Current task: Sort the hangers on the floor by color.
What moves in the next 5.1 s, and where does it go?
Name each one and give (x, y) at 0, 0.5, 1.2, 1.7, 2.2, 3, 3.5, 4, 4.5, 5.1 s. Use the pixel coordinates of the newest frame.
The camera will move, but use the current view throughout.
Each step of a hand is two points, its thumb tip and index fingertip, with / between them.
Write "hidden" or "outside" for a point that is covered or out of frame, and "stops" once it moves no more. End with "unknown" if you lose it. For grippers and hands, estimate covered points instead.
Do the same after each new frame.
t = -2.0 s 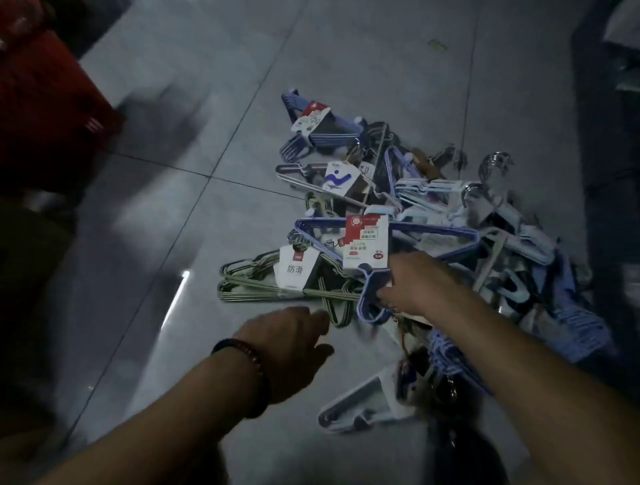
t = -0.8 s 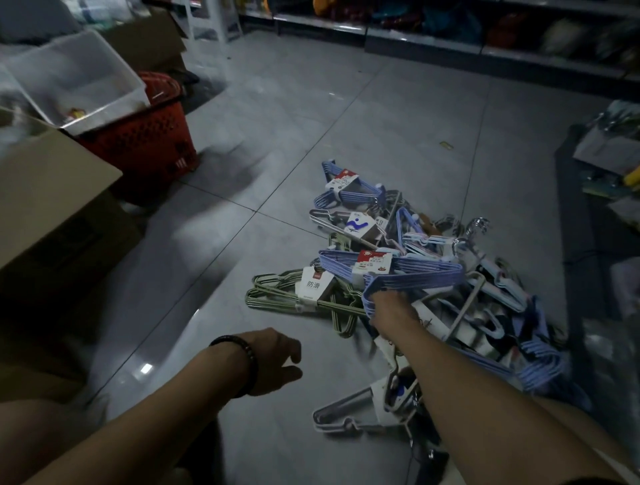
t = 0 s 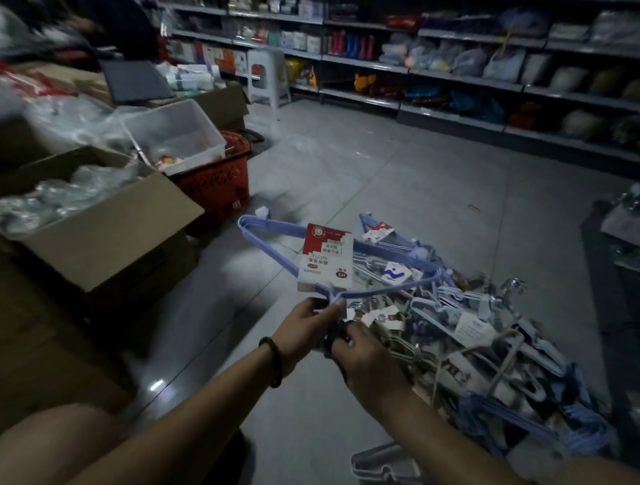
blue hanger bundle with red-white label: (326, 259) (253, 272) (210, 331) (218, 345) (220, 347) (230, 368) stops
blue hanger bundle with red-white label: (530, 440) (530, 440) (530, 440) (530, 440) (530, 440) (530, 440) outside outside (510, 410) (355, 312)
left hand: (346, 298)/(341, 305) (252, 323)/(255, 321) (176, 362)/(182, 379) (185, 365)/(192, 367) (192, 373)/(190, 360) (356, 385)/(349, 387) (481, 446)/(477, 448) (501, 477)/(493, 464) (504, 414)/(494, 362) (357, 328)/(336, 311)
right hand: (335, 345)/(335, 344) (305, 262)/(317, 244) (234, 319)/(240, 333) (226, 324)/(232, 331) (235, 354)/(237, 362) (378, 383)/(392, 389) (565, 463)/(566, 460) (538, 475)/(544, 468) (576, 412)/(568, 406) (344, 332)/(365, 315)

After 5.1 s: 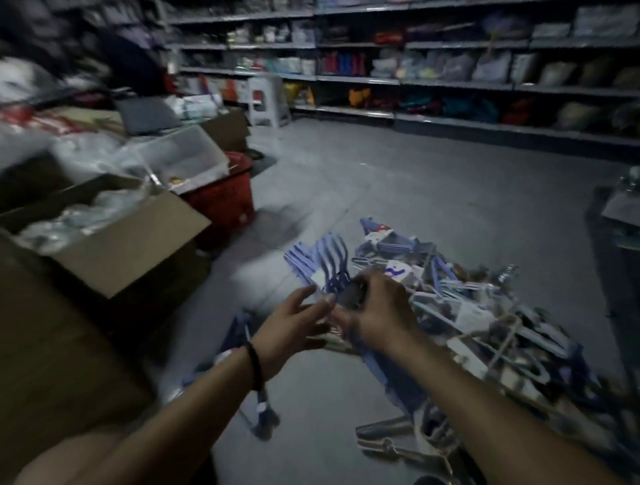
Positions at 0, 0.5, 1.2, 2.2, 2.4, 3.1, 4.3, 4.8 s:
blue hanger bundle with red-white label: (348, 298) (259, 305) (218, 335) (202, 353) (223, 341) (227, 353) (228, 361) (228, 361)
left hand: (335, 296)/(325, 291) (214, 283)/(228, 293) (211, 369)/(212, 369) unknown
right hand: (329, 306)/(349, 292) (266, 332)/(274, 298) (242, 372)/(239, 369) (189, 351)/(200, 355) (218, 335)/(244, 318) (243, 371)/(235, 353) (393, 358)/(401, 363) (521, 408)/(518, 415)

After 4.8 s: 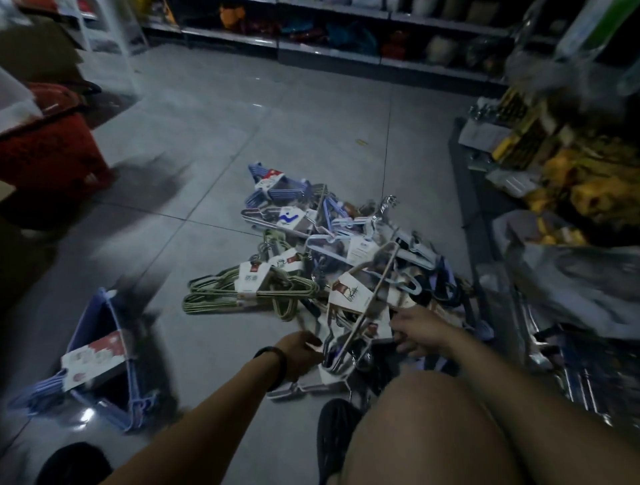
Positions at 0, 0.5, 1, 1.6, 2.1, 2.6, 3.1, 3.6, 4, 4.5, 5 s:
beige hanger bundle with white label: (350, 292) (351, 290) (362, 257) (199, 304) (207, 360) (218, 380) stops
beige hanger bundle with white label: (378, 322) (378, 322) (378, 322) (378, 322) (378, 322) (378, 322) (378, 322) (378, 322) (378, 322) (374, 315) (391, 332)
left hand: (323, 356)/(318, 344) (342, 331)/(335, 327) (351, 306)/(349, 293) (150, 390)/(142, 378) (148, 420)/(139, 382) (186, 429)/(185, 391) (221, 430)/(203, 408) (316, 352)/(318, 347) (367, 368)/(365, 344) (383, 354)/(370, 341) (359, 349)/(355, 339)
right hand: (396, 324)/(394, 330) (362, 325)/(358, 320) (370, 281)/(369, 286) (218, 311)/(219, 323) (226, 373)/(222, 379) (235, 410)/(240, 410) (278, 338)/(282, 345) (387, 289)/(395, 294) (392, 347)/(393, 354) (385, 342)/(373, 337) (400, 290)/(406, 286)

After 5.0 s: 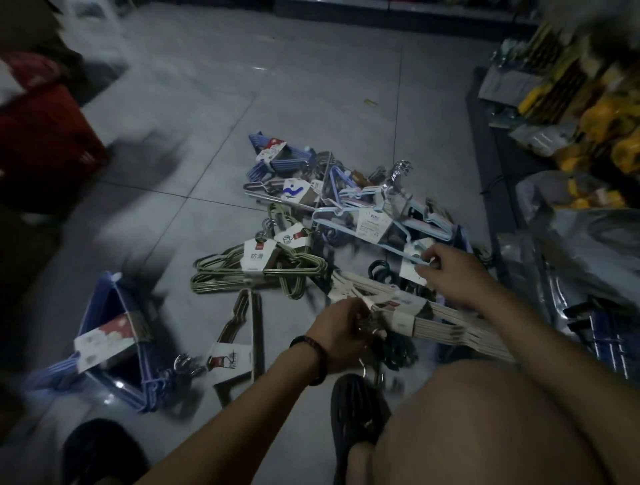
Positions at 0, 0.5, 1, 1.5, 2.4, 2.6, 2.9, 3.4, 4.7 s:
beige hanger bundle with white label: (405, 312) (248, 283) (225, 369) (224, 354) stops
pale pink hanger bundle with blue logo label: (344, 338) (344, 338) (344, 338) (344, 338) (346, 339) (348, 338) (351, 355) (340, 355) (317, 362)
left hand: (370, 332)/(366, 321) (199, 320)/(205, 302) (188, 384)/(192, 367) (219, 402)/(210, 367) (314, 372)/(304, 346) (322, 376)/(308, 342) (334, 410)/(317, 375) (324, 427)/(309, 381) (278, 386)/(278, 360)
right hand: (415, 266)/(421, 262) (261, 269)/(268, 290) (241, 365)/(241, 375) (240, 365)/(252, 360) (386, 369)/(389, 366) (366, 379)/(367, 378) (394, 387)/(391, 376) (389, 389)/(391, 387) (337, 383)/(335, 397)

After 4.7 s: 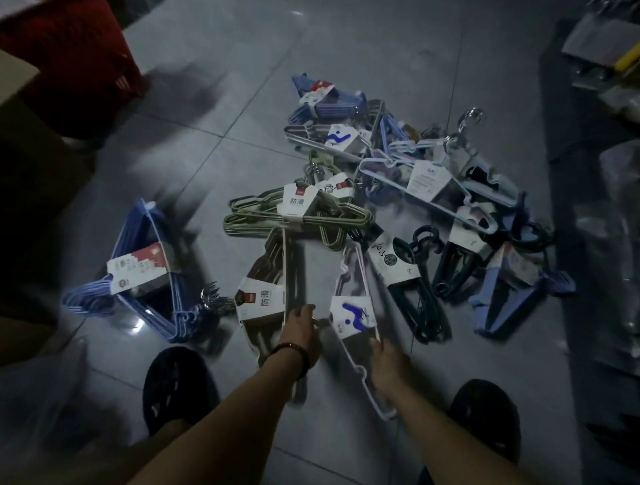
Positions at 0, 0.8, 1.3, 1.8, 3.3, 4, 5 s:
pale pink hanger bundle with blue logo label: (353, 317) (340, 320) stops
light blue and pink hanger bundle: (428, 180) (428, 180) (428, 180) (439, 169) (470, 317) (409, 266) (427, 209)
left hand: (313, 334)/(314, 309) (403, 264)/(401, 247) (416, 285)/(412, 256) (446, 241)/(434, 241) (409, 264)/(417, 267) (412, 202)/(409, 206) (417, 263)/(436, 277)
right hand: (376, 339)/(372, 353) (471, 217)/(483, 231) (462, 217)/(485, 215) (487, 190)/(491, 199) (551, 313)/(546, 328) (486, 279)/(486, 304) (482, 237)/(477, 258)

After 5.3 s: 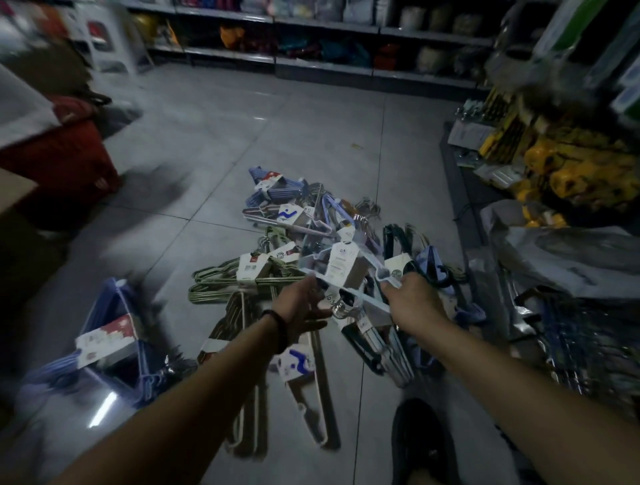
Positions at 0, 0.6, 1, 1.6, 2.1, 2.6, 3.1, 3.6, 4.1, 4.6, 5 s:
light blue and pink hanger bundle: (345, 263) (299, 372) (284, 372) (304, 361) (296, 353) stops
light blue and pink hanger bundle: (375, 325) (375, 325) (375, 325) (375, 325) (375, 325) (375, 325) (373, 297) (375, 286) (339, 309) (334, 334) (318, 359)
left hand: (313, 273)/(323, 288) (253, 344)/(257, 365) (239, 381)/(250, 383) (253, 353)/(252, 361) (272, 365)/(260, 357) (307, 374)/(294, 363) (378, 336)/(376, 344) (373, 324)/(373, 324) (326, 342)/(331, 335) (308, 343)/(317, 321) (218, 259)/(259, 297)
right hand: (383, 280)/(392, 291) (346, 397)/(334, 377) (290, 438)/(317, 392) (316, 403)/(314, 407) (310, 396)/(322, 383) (337, 365)/(348, 369) (399, 373)/(405, 359) (400, 351)/(408, 346) (376, 314)/(382, 332) (351, 301)/(351, 304) (328, 328)/(331, 319)

